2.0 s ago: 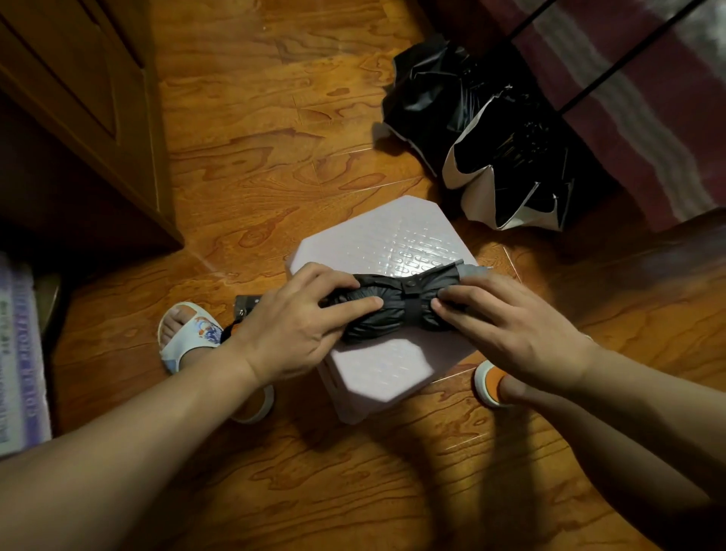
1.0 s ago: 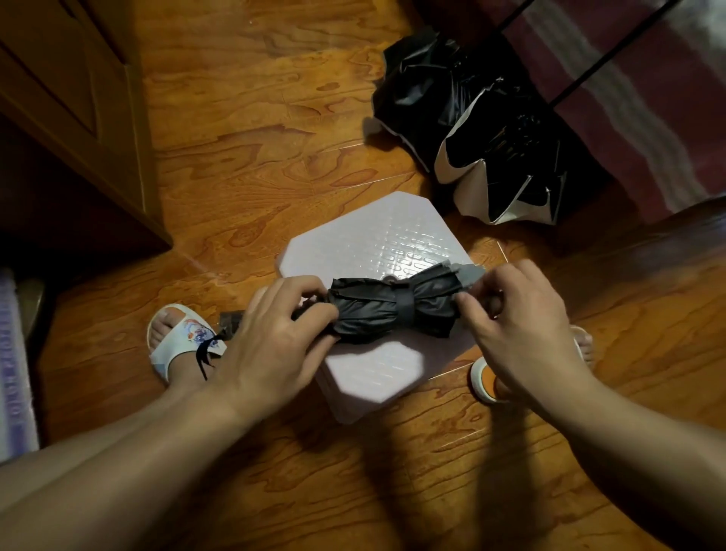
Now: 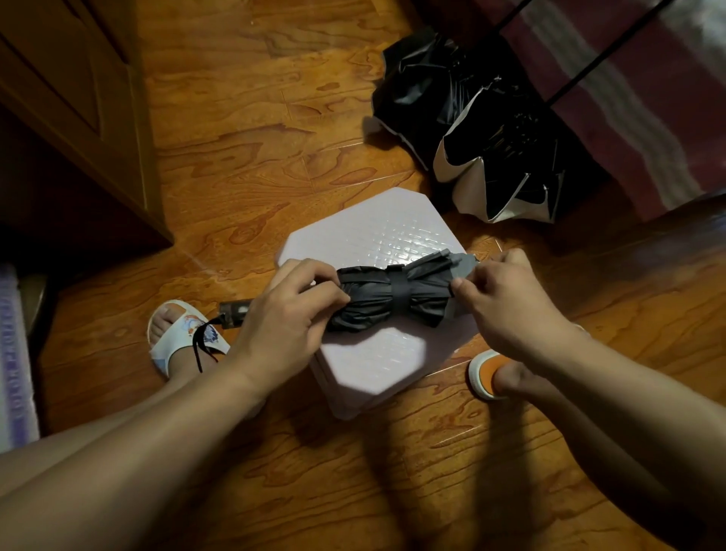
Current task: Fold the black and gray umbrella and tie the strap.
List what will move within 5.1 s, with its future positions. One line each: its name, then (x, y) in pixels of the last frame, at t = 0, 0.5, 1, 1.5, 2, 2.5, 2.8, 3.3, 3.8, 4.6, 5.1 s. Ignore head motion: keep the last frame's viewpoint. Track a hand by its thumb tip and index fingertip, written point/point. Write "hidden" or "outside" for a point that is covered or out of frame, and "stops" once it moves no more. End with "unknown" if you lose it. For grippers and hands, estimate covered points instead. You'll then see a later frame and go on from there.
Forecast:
black and gray folding umbrella: (361, 298) (362, 287) (358, 290) (358, 287) (357, 286) (348, 288) stops
left hand: (337, 302)/(340, 300) (343, 302)/(343, 282) (335, 297)/(334, 284) (338, 291)/(336, 290) (336, 316)/(333, 296) (332, 305)/(336, 275) (306, 286)/(311, 288) (319, 290)/(325, 280) (324, 298)/(328, 281) (316, 295)/(323, 288) (319, 305)/(330, 298)
right hand: (451, 273)/(459, 295) (441, 272)/(460, 294) (434, 280)/(451, 306) (452, 272)/(455, 294) (440, 281)/(453, 299) (427, 256)/(443, 286) (416, 260)/(433, 293) (422, 255)/(429, 283) (427, 248)/(439, 283) (420, 261)/(430, 289) (432, 274)/(442, 289)

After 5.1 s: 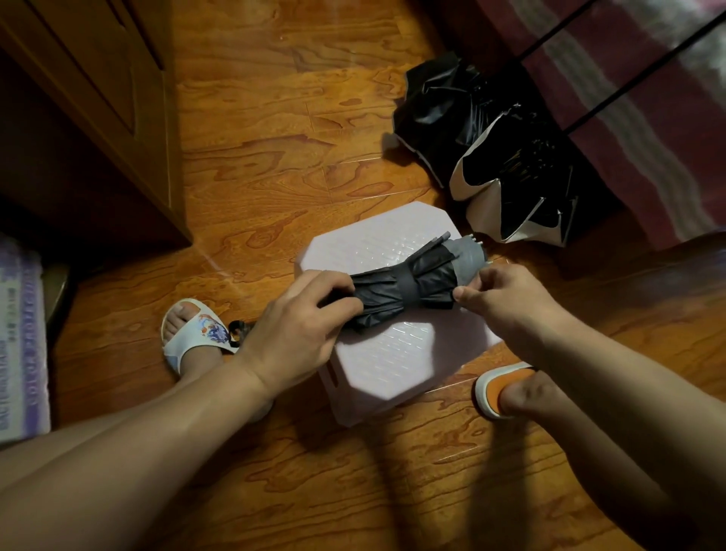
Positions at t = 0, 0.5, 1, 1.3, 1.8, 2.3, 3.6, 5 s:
black and gray folding umbrella: (370, 296) (374, 313) (378, 302) (376, 303) (376, 302) (376, 304) (382, 318) (370, 296)
left hand: (341, 312)/(352, 306) (350, 331)/(369, 293) (350, 304)/(361, 288) (353, 303)/(344, 289) (354, 302)/(359, 287) (359, 298)/(364, 284) (373, 337)/(385, 306) (352, 298)/(360, 290)
right hand: (452, 289)/(462, 304) (458, 284)/(464, 304) (445, 281)/(462, 320) (450, 273)/(451, 306) (458, 277)/(458, 301) (462, 271)/(457, 284) (462, 281)/(464, 302) (442, 271)/(450, 294)

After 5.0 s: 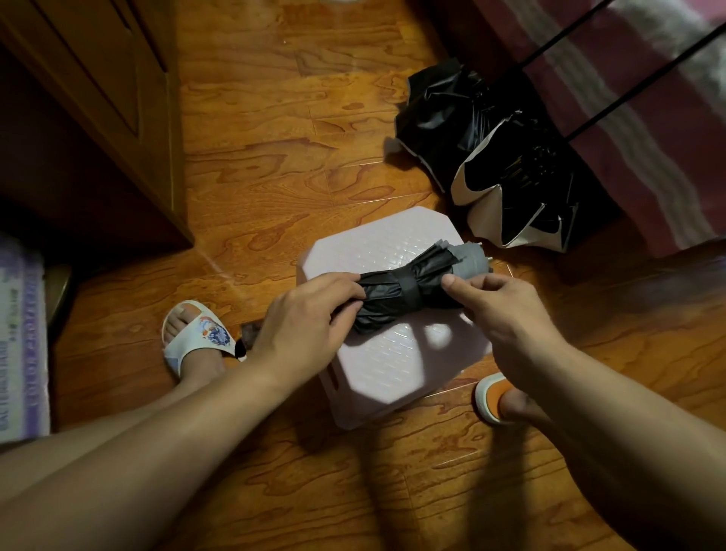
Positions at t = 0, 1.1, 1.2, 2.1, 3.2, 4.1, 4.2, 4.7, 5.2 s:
black and gray folding umbrella: (372, 301) (372, 321) (373, 313) (370, 312) (374, 297) (383, 307) (379, 300) (381, 299) (386, 298)
left hand: (354, 303)/(362, 295) (352, 328)/(378, 300) (349, 311)/(370, 285) (358, 322)/(360, 309) (315, 321)/(368, 291) (331, 315)/(386, 296) (353, 304)/(386, 274) (356, 310)/(389, 296) (349, 315)/(402, 296)
right hand: (445, 277)/(452, 299) (448, 296)/(463, 318) (451, 275)/(452, 301) (465, 320)/(463, 307) (472, 304)/(431, 271) (466, 330)/(435, 291) (468, 318)/(433, 274) (460, 312)/(428, 300) (447, 317)/(441, 267)

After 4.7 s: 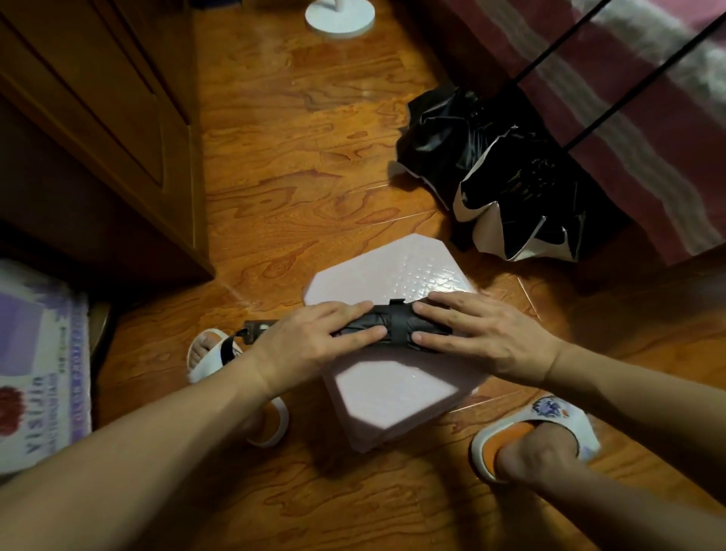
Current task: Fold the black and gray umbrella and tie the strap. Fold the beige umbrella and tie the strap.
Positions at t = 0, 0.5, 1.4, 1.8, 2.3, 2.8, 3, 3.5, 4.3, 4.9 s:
black and gray folding umbrella: (370, 325) (368, 343) (359, 295) (366, 315) (373, 314) hidden hidden hidden outside hidden
left hand: (347, 335)/(378, 322) (343, 341)/(389, 322) (353, 316)/(368, 267) (353, 329)/(374, 297) (351, 316)/(374, 272) (196, 369)/(191, 351) outside outside outside outside
right hand: (448, 334)/(415, 324) (426, 342)/(421, 293) (448, 301)/(418, 273) (466, 327)/(429, 299) (489, 346)/(455, 323) (193, 494)/(201, 400) (26, 467)/(100, 451) outside outside (107, 236)/(124, 215)

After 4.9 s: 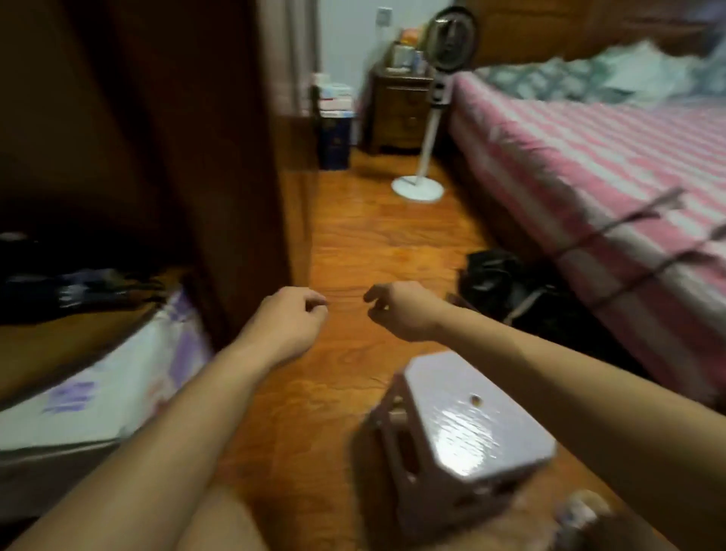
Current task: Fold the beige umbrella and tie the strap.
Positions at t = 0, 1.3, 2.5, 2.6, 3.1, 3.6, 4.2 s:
beige umbrella with black lining: (556, 324) (563, 337) (497, 401) (493, 399) (510, 403) (510, 400) (511, 373)
left hand: (325, 301)/(331, 301) (499, 324)/(504, 321) (576, 423)/(561, 341) (575, 411)/(555, 344) (569, 411)/(575, 389) (590, 400)/(595, 344) (624, 334)/(612, 264)
right hand: (368, 309)/(364, 300) (643, 275)/(631, 286) (684, 240)/(650, 265) (684, 245)/(653, 263) outside outside (684, 239)/(672, 266)

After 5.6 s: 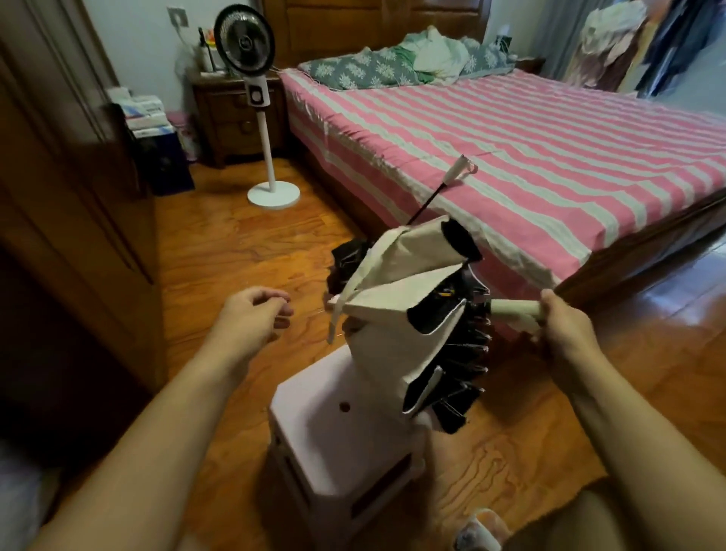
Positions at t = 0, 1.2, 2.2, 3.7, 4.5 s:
beige umbrella with black lining: (414, 322) (345, 333) (356, 380) (381, 358) (388, 355)
left hand: (281, 301)/(294, 299) (286, 298)/(287, 296) (351, 307)/(349, 281) (282, 318)/(290, 311) (302, 334)/(322, 317)
right hand: (539, 293)/(525, 311) (439, 335)/(425, 363) (344, 310)/(341, 266) (401, 288)/(391, 274) (411, 291)/(401, 274)

